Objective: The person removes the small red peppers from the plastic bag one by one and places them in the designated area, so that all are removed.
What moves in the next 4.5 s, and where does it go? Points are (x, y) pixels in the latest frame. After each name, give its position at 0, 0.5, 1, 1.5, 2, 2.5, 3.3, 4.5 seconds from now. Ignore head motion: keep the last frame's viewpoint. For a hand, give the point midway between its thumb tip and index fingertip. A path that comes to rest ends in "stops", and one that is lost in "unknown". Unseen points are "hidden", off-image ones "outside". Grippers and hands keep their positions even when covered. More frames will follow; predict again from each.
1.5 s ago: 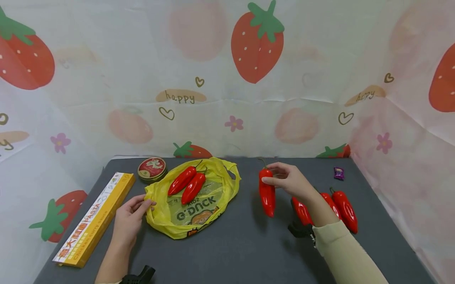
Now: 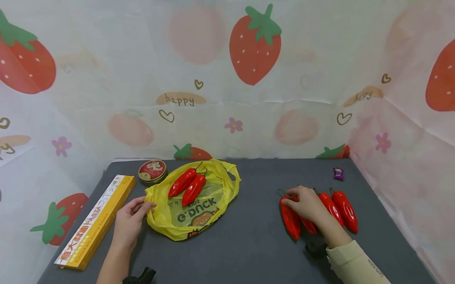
red pepper: (194, 189) (194, 189) (194, 189) (194, 189) (194, 189) (194, 189) (192, 190) (209, 185)
right hand: (277, 193) (272, 186) (252, 176) (227, 167) (206, 168) (199, 170) (197, 175) (207, 165)

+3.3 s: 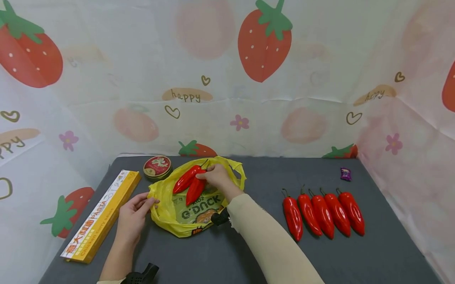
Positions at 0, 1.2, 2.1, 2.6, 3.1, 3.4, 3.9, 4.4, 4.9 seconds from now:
red pepper: (197, 187) (214, 183) (252, 197) (270, 213) (283, 217) stops
right hand: (201, 172) (212, 162) (246, 175) (262, 189) (271, 193) (272, 193) (272, 189) (252, 173) (223, 166)

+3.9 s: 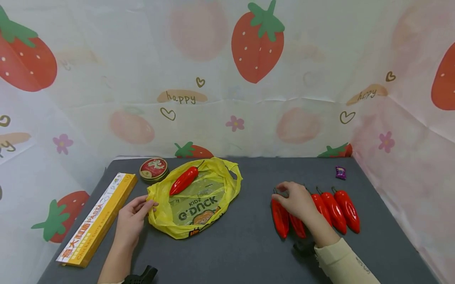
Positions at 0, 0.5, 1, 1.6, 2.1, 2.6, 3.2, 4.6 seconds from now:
red pepper: (185, 180) (185, 180) (185, 180) (185, 180) (184, 181) (183, 188) (184, 186) (233, 190)
right hand: (268, 189) (248, 174) (219, 167) (202, 167) (193, 169) (193, 169) (188, 164) (227, 169)

